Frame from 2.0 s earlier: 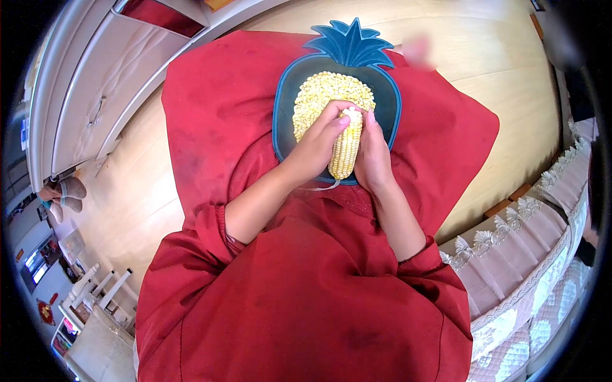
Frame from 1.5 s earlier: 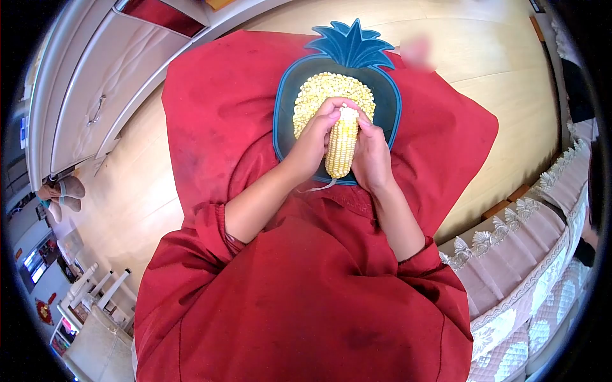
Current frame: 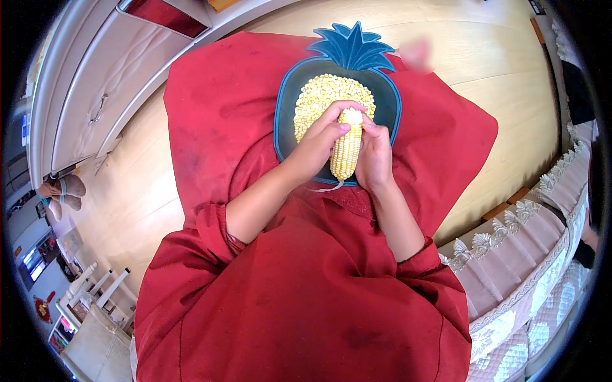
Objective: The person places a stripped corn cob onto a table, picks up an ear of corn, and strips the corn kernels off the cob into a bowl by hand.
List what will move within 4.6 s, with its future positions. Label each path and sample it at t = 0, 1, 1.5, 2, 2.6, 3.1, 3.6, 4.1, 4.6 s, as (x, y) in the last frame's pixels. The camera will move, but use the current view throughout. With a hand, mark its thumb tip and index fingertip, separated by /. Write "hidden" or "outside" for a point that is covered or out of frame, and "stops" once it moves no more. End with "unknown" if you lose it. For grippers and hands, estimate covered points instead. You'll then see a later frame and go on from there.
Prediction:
left hand: (345, 126)/(363, 108) (350, 125)/(358, 113) (350, 120)/(361, 112) (343, 113)/(357, 113) (348, 125)/(358, 112) (342, 116)/(361, 108) (348, 115)/(362, 113) (348, 121)/(358, 111) (344, 114)/(356, 107)
right hand: (370, 121)/(342, 105) (365, 120)/(341, 105) (364, 119)/(340, 104) (363, 119)/(338, 102) (365, 121)/(341, 103) (366, 121)/(339, 106) (365, 121)/(342, 104) (367, 112)/(339, 102) (360, 113)/(340, 102)

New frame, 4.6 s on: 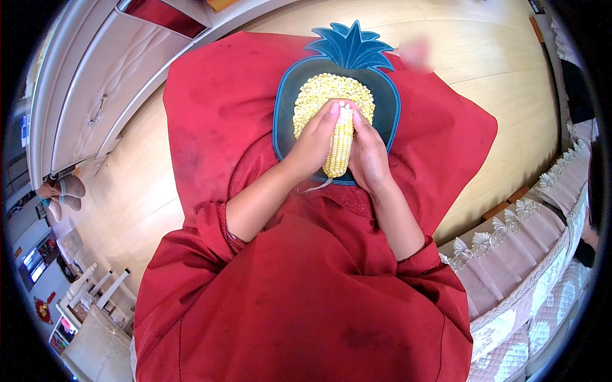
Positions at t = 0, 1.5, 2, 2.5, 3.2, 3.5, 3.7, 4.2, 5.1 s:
left hand: (344, 114)/(355, 106) (347, 127)/(354, 111) (344, 122)/(354, 106) (346, 126)/(348, 108) (342, 119)/(356, 104) (347, 120)/(358, 106) (342, 111)/(354, 108) (334, 112)/(354, 102) (338, 125)/(353, 101)
right hand: (359, 112)/(339, 101) (356, 115)/(338, 104) (360, 112)/(339, 103) (358, 113)/(338, 104) (360, 112)/(338, 104) (361, 112)/(342, 103) (361, 111)/(338, 103) (353, 123)/(336, 103) (356, 128)/(338, 102)

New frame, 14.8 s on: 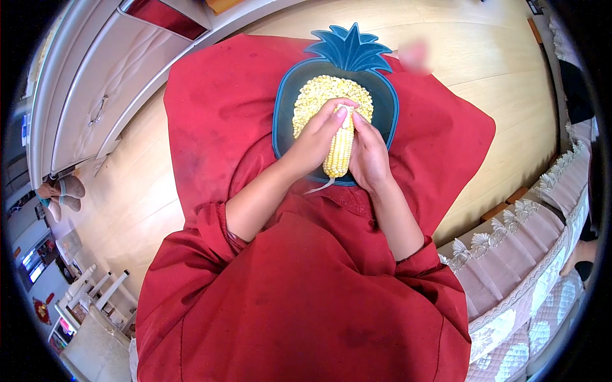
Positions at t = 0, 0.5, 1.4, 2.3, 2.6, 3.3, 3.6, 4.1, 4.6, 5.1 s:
left hand: (343, 120)/(357, 105) (344, 125)/(359, 103) (346, 119)/(356, 107) (348, 122)/(359, 100) (347, 117)/(356, 104) (337, 122)/(355, 105) (344, 130)/(358, 103) (335, 107)/(356, 102) (335, 122)/(355, 104) (343, 118)/(359, 103)

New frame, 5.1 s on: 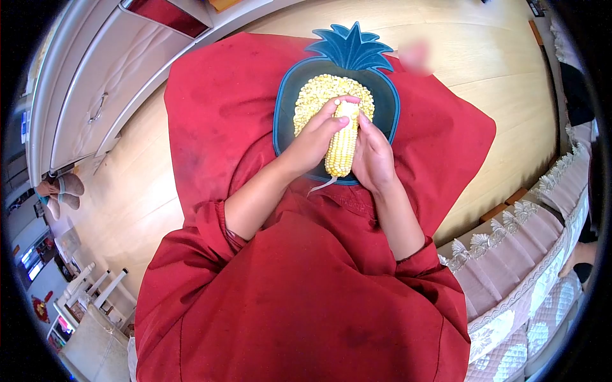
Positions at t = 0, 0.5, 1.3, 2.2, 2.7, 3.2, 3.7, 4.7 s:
left hand: (344, 117)/(360, 102) (342, 124)/(360, 104) (339, 120)/(359, 102) (339, 110)/(357, 102) (346, 130)/(358, 100) (344, 117)/(353, 100) (349, 128)/(355, 100) (343, 137)/(356, 99)
right hand: (362, 115)/(342, 101) (353, 119)/(341, 105) (352, 123)/(339, 104) (350, 124)/(339, 105) (355, 118)/(343, 104) (354, 124)/(341, 102) (364, 114)/(340, 103) (353, 119)/(342, 102)

